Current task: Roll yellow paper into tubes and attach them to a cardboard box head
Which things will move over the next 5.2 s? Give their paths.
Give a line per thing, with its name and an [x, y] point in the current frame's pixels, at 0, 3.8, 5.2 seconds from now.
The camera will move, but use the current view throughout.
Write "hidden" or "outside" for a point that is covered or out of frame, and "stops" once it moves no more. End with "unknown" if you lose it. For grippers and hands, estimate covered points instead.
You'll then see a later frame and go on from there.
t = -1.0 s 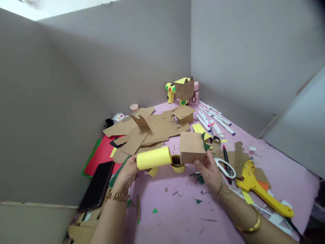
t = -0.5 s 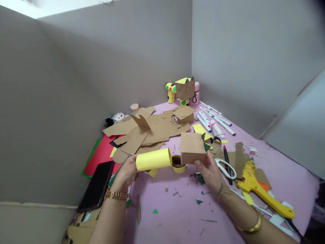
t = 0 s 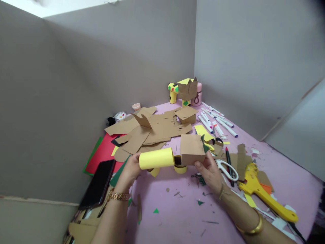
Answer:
cardboard box head with green ears: [192, 149] hidden [184, 155]

